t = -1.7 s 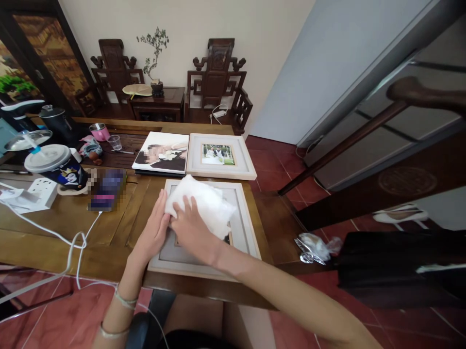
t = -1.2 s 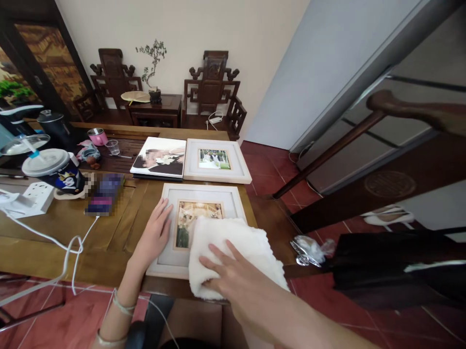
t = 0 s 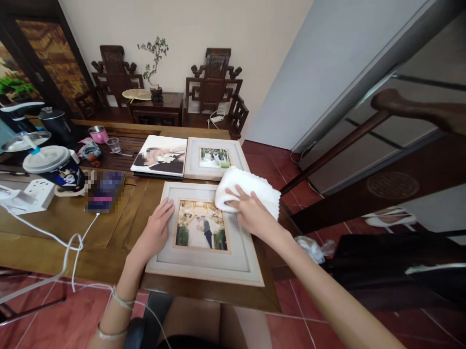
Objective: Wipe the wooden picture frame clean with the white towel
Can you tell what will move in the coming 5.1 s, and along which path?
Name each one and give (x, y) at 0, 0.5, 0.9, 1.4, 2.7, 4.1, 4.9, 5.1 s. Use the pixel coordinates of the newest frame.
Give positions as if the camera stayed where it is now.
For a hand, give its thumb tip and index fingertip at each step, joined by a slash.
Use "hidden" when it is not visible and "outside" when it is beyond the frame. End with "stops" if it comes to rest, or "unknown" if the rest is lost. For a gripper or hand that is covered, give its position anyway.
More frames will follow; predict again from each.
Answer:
white towel: (248, 194) (208, 186) (252, 208) (245, 213) (226, 189) (231, 262) (218, 216) (220, 265)
right hand: (246, 214)/(222, 202) (200, 205)/(185, 199) (257, 234)/(228, 226) (248, 240)/(219, 226) (228, 207)/(207, 197) (247, 305)/(199, 282) (221, 246)/(190, 234) (233, 312)/(187, 298)

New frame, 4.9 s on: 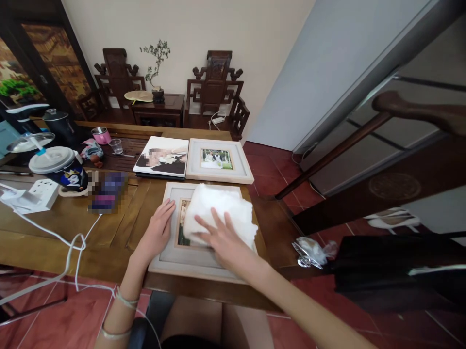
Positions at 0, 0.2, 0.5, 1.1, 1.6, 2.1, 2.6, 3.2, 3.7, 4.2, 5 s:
white towel: (220, 216) (222, 264) (207, 222) (201, 247) (219, 250) (273, 264) (251, 195) (212, 186) (261, 213) (252, 222) (260, 262)
left hand: (170, 218)/(180, 204) (171, 218)/(180, 205) (172, 216)/(177, 200) (168, 218)/(171, 197) (172, 218)/(179, 204) stops
right hand: (224, 246)/(193, 234) (236, 311)/(190, 297) (210, 254)/(177, 237) (191, 289)/(171, 269) (210, 283)/(189, 280) (258, 288)/(234, 286) (255, 217)/(229, 207) (205, 201)/(192, 199) (262, 236)/(234, 229) (255, 251)/(224, 237) (253, 297)/(225, 281)

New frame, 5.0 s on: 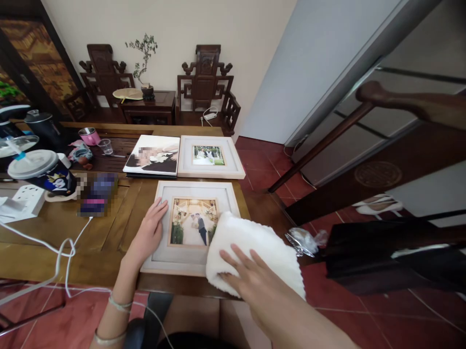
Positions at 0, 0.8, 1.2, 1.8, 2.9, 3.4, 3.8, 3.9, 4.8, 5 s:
white towel: (252, 256) (233, 220) (231, 241) (224, 228) hidden (215, 195) (219, 249) (210, 250) (198, 252) (199, 209)
right hand: (246, 291)/(218, 278) (227, 244)/(208, 235) (238, 278)/(204, 256) (221, 255)/(196, 235) unknown

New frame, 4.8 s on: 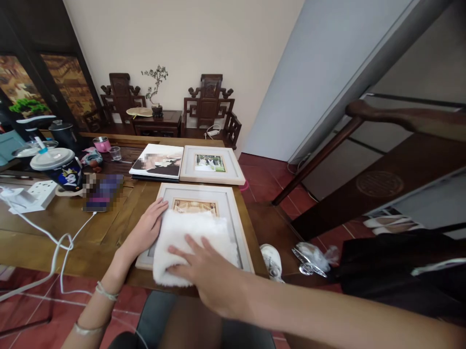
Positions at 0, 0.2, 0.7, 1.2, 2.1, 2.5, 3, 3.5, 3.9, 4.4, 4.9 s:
white towel: (195, 246) (198, 207) (190, 243) (229, 203) (212, 219) (206, 205) (196, 232) (185, 205) (196, 186) (240, 225) (224, 215)
left hand: (162, 215)/(171, 205) (163, 213)/(168, 200) (161, 212)/(164, 197) (165, 217)/(171, 207) (165, 217)/(172, 206) (165, 216)/(171, 207) (164, 214)/(171, 206) (157, 209)/(158, 192) (163, 216)/(162, 195) (159, 217)/(168, 199) (161, 218)/(178, 209)
right hand: (206, 284)/(165, 269) (203, 233)/(175, 220) (197, 278)/(161, 264) (237, 224)/(208, 217) (213, 249)/(183, 232) (204, 234)/(180, 218) (204, 264)/(170, 251) (176, 231)/(156, 217) (196, 208)/(175, 202) (251, 259)/(209, 245) (235, 240)/(199, 228)

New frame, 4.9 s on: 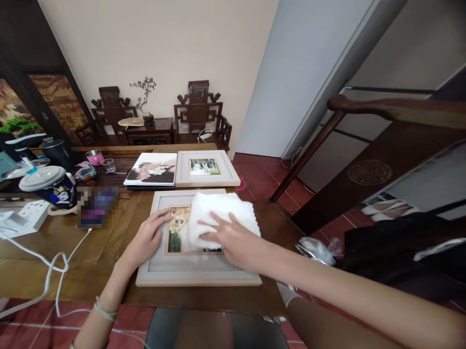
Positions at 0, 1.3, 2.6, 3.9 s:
white towel: (222, 220) (230, 198) (206, 239) (206, 226)
right hand: (235, 246)/(198, 236) (241, 222)/(213, 218) (213, 278)/(182, 262) (206, 257)/(181, 246)

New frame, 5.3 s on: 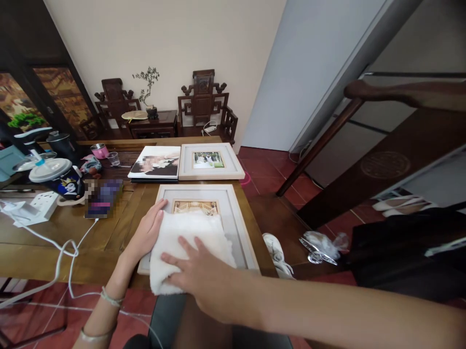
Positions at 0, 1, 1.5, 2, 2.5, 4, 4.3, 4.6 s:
white towel: (190, 252) (202, 256) (200, 241) (188, 210) (203, 217) (224, 255) (215, 199) (212, 206)
left hand: (163, 211)/(168, 202) (166, 212)/(172, 205) (165, 211)/(170, 203) (158, 210)/(162, 196) (162, 218)/(166, 199) stops
right hand: (198, 288)/(164, 279) (211, 293)/(179, 287) (206, 282)/(175, 267) (183, 241)/(165, 232) (199, 249)/(176, 236) (222, 308)/(190, 283) (219, 226)/(190, 210) (212, 235)/(183, 219)

